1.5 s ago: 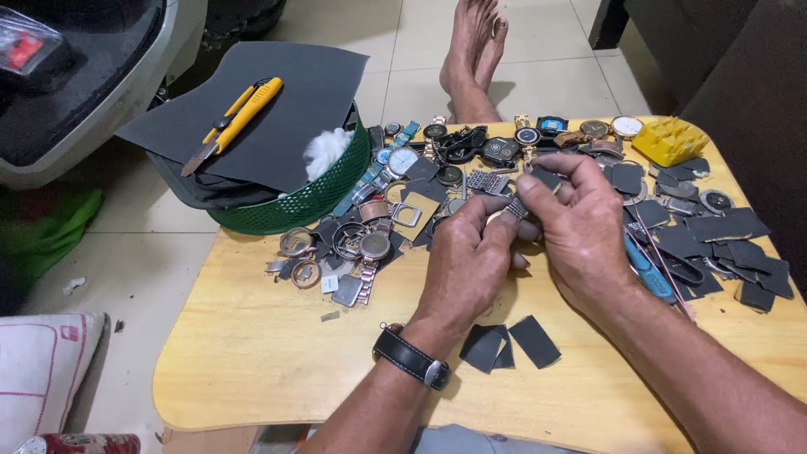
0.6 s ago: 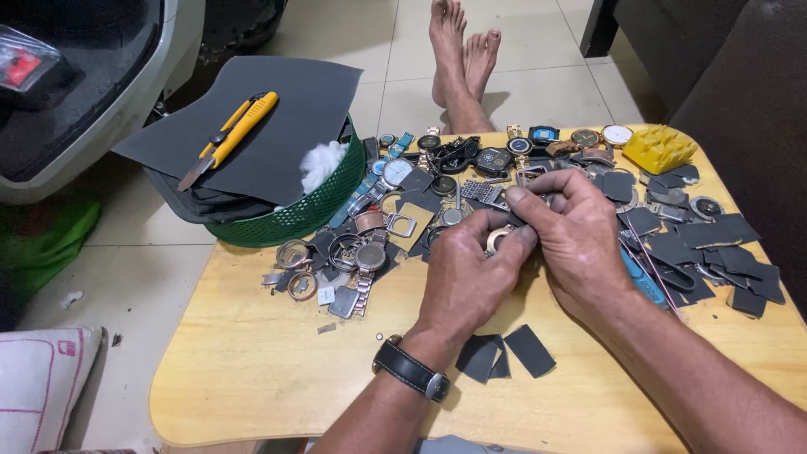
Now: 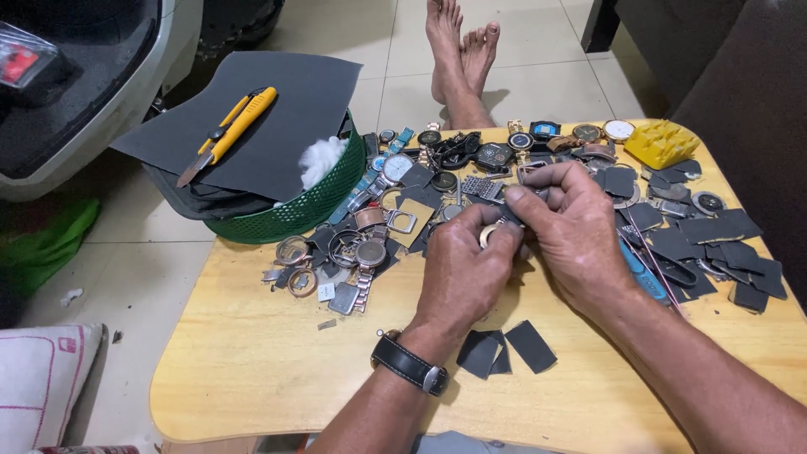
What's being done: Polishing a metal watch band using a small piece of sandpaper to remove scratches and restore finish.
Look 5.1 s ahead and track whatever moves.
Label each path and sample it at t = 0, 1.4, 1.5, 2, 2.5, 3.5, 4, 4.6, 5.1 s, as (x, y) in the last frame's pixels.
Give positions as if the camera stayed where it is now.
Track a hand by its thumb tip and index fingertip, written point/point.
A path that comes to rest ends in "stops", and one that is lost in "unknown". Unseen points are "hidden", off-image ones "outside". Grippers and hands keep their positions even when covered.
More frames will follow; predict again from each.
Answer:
silver watch with metal link band: (504, 226) (511, 228) (515, 226) (517, 229) (504, 226) (513, 233) (511, 222) (494, 206) (491, 224)
small dark sandpaper piece: (532, 197) (524, 202) (528, 201) (527, 202) (509, 220) (524, 204) (533, 197) (522, 188) (504, 206)
left hand: (509, 230)/(520, 228) (514, 238)/(525, 235) (511, 238)/(522, 236) (516, 243)/(526, 238) (503, 234)/(516, 231) (500, 242)/(522, 238) (506, 239)/(519, 233) (478, 210)/(493, 214) (479, 208)/(498, 207)
right hand: (513, 189)/(531, 177) (511, 186)/(525, 169) (517, 184)/(531, 170) (516, 186)/(531, 172) (494, 204)/(513, 173) (511, 195)/(524, 171) (521, 184)/(529, 171) (537, 170)/(533, 173) (487, 202)/(497, 199)

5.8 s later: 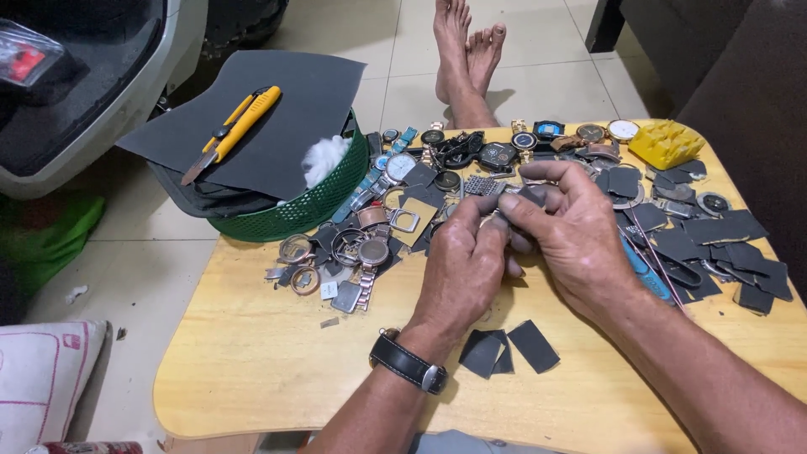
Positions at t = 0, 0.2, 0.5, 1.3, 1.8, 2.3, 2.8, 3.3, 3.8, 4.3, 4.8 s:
silver watch with metal link band: (502, 219) (508, 217) (503, 219) (488, 220) (494, 218) (510, 223) (500, 233) (487, 230) (497, 223) (512, 218) (502, 221)
small dark sandpaper piece: (528, 197) (524, 202) (515, 200) (515, 195) (514, 197) (522, 198) (515, 203) (499, 206) (508, 208) (517, 199) (511, 206)
left hand: (491, 226)/(505, 203) (497, 227)/(513, 208) (499, 228)/(514, 207) (491, 227)/(502, 224) (494, 227)/(515, 213) (502, 234)/(519, 229) stops
right hand: (501, 194)/(524, 172) (516, 180)/(524, 171) (515, 188)/(513, 172) (490, 194)/(505, 173) (496, 189)/(504, 176) (512, 184)/(522, 174) (496, 195)/(510, 173) (497, 200)/(509, 172) (493, 199)/(511, 170) (521, 182)/(531, 169) (506, 191)/(523, 169)

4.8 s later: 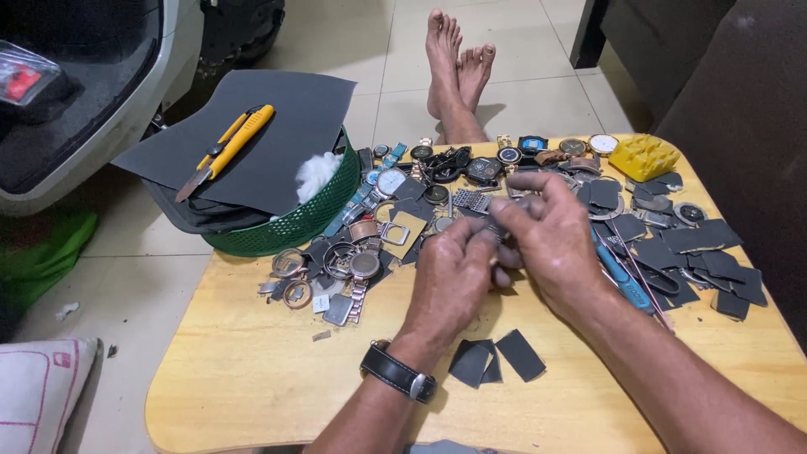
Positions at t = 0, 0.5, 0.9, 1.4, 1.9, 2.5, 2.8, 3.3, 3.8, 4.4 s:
right hand: (497, 202)/(512, 180) (477, 211)/(500, 184) (500, 198)/(511, 185) (478, 213)/(483, 200) (491, 208)/(499, 185) (501, 200)/(512, 181) (503, 200)/(514, 180) (504, 198)/(517, 179) (484, 213)/(499, 186) (495, 202)/(509, 183)

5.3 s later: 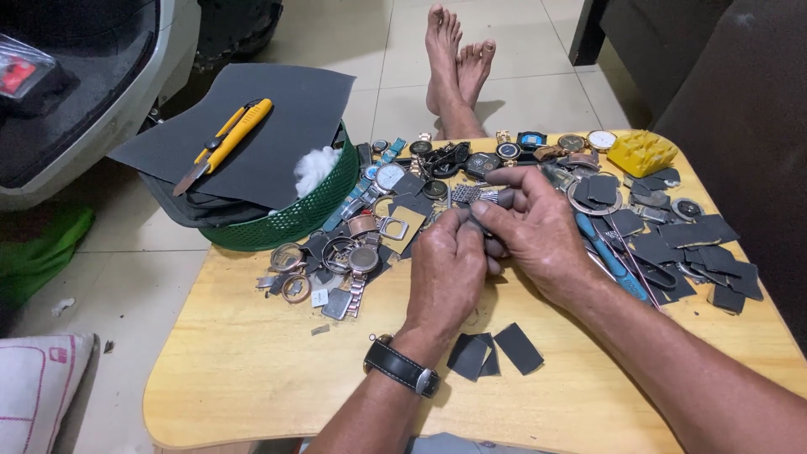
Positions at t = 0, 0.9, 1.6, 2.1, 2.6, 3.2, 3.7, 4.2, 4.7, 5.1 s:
silver watch with metal link band: (482, 227) (478, 224) (479, 226) (481, 223) (476, 217) (484, 221) (483, 218) (481, 224) (499, 223) (488, 226)
small dark sandpaper piece: (487, 214) (488, 208) (491, 206) (492, 212) (486, 213) (498, 209) (497, 211) (491, 212) (509, 199) (498, 203)
left hand: (466, 228)/(490, 224) (475, 234)/(494, 222) (478, 234)/(495, 222) (481, 235)/(500, 226) (470, 225)/(489, 215) (482, 233)/(504, 218) (475, 227)/(493, 212) (474, 228)/(495, 215) (486, 233)/(501, 221) (485, 232)/(495, 224)
right hand: (471, 206)/(490, 177) (477, 199)/(491, 181) (478, 200)/(490, 180) (487, 193)/(480, 185) (480, 199)/(475, 192) (498, 189)/(500, 188) (493, 196)/(506, 176) (492, 198)/(508, 176) (514, 181)/(523, 166) (502, 184)/(505, 167)

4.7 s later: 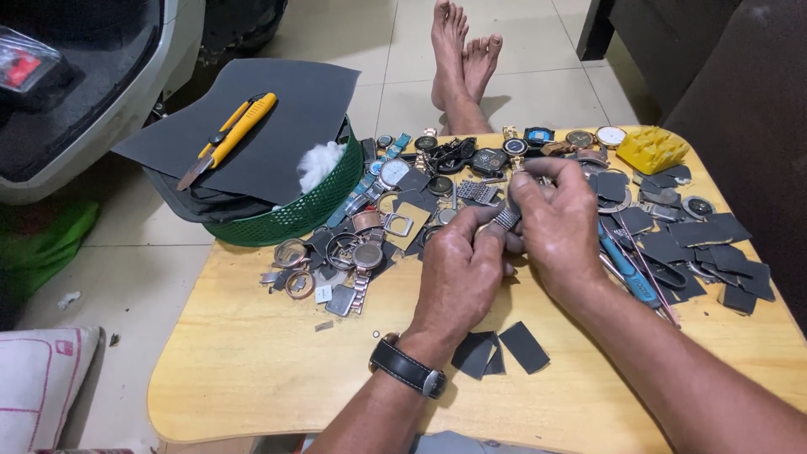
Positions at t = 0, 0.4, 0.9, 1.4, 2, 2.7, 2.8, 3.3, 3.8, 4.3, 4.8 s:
silver watch with metal link band: (504, 221) (492, 224) (489, 222) (504, 219) (491, 223) (496, 232) (509, 230) (503, 223) (409, 233) (482, 235) (494, 235)
small dark sandpaper piece: (514, 197) (503, 200) (501, 203) (515, 196) (505, 214) (495, 214) (511, 201) (522, 190) (529, 232) (538, 277) (538, 277)
yellow-backed sandpaper piece: (406, 226) (406, 226) (406, 226) (406, 226) (406, 226) (406, 226) (406, 226) (406, 226) (428, 201) (452, 173) (492, 195)
left hand: (491, 231)/(507, 219) (490, 230)/(500, 222) (482, 226)/(496, 217) (488, 230)/(503, 224) (485, 230)/(504, 224) (492, 235)/(512, 232) (508, 245)/(520, 232) (493, 240)/(504, 226) (403, 237)/(404, 202) (473, 230)/(484, 204) (473, 205)/(485, 213)
right hand: (520, 178)/(529, 164) (508, 182)/(511, 164) (511, 186)/(522, 162) (522, 179)/(530, 164) (499, 193)/(507, 171) (489, 193)/(512, 168) (515, 180)/(528, 167) (529, 166)/(537, 158) (421, 227)/(434, 210) (468, 166)/(492, 154) (492, 185)/(504, 163)

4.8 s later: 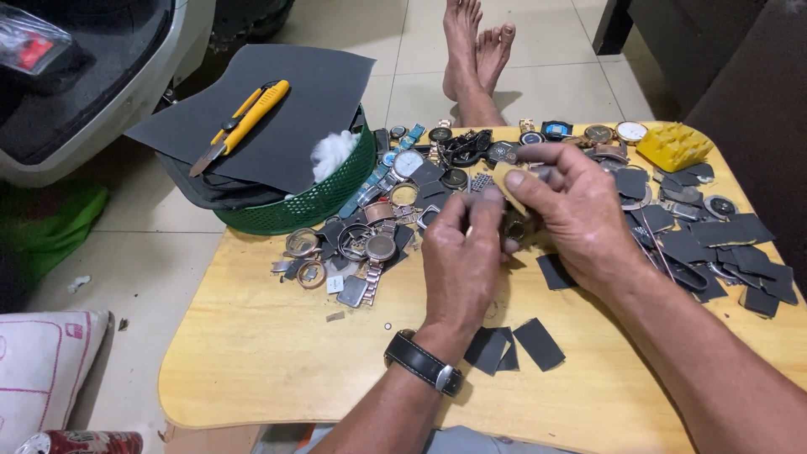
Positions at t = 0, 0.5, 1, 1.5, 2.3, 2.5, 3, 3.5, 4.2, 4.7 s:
silver watch with metal link band: (509, 227) (504, 229) (459, 228) (503, 233) (513, 253) (508, 248) (488, 230) (490, 230) (488, 227) (498, 211)
yellow-backed sandpaper piece: (509, 185) (504, 198) (432, 182) (496, 200) (512, 221) (512, 226) (505, 217) (512, 214) (511, 212) (561, 186)
left hand: (489, 196)/(500, 205) (488, 204)/(494, 201) (424, 191)/(426, 185) (487, 211)/(488, 202) (497, 226)/(501, 205) (497, 228)/(507, 208) (507, 233)/(509, 203) (511, 228)/(513, 218) (496, 219)/(496, 199) (484, 215)/(496, 195)
right hand: (509, 176)/(520, 154) (510, 204)/(517, 183) (495, 254)/(474, 231) (555, 204)/(548, 191) (526, 229)/(519, 205) (530, 234)/(513, 220) (525, 223)/(515, 220) (524, 220)/(518, 214) (516, 214)/(516, 208) (555, 184)/(557, 175)

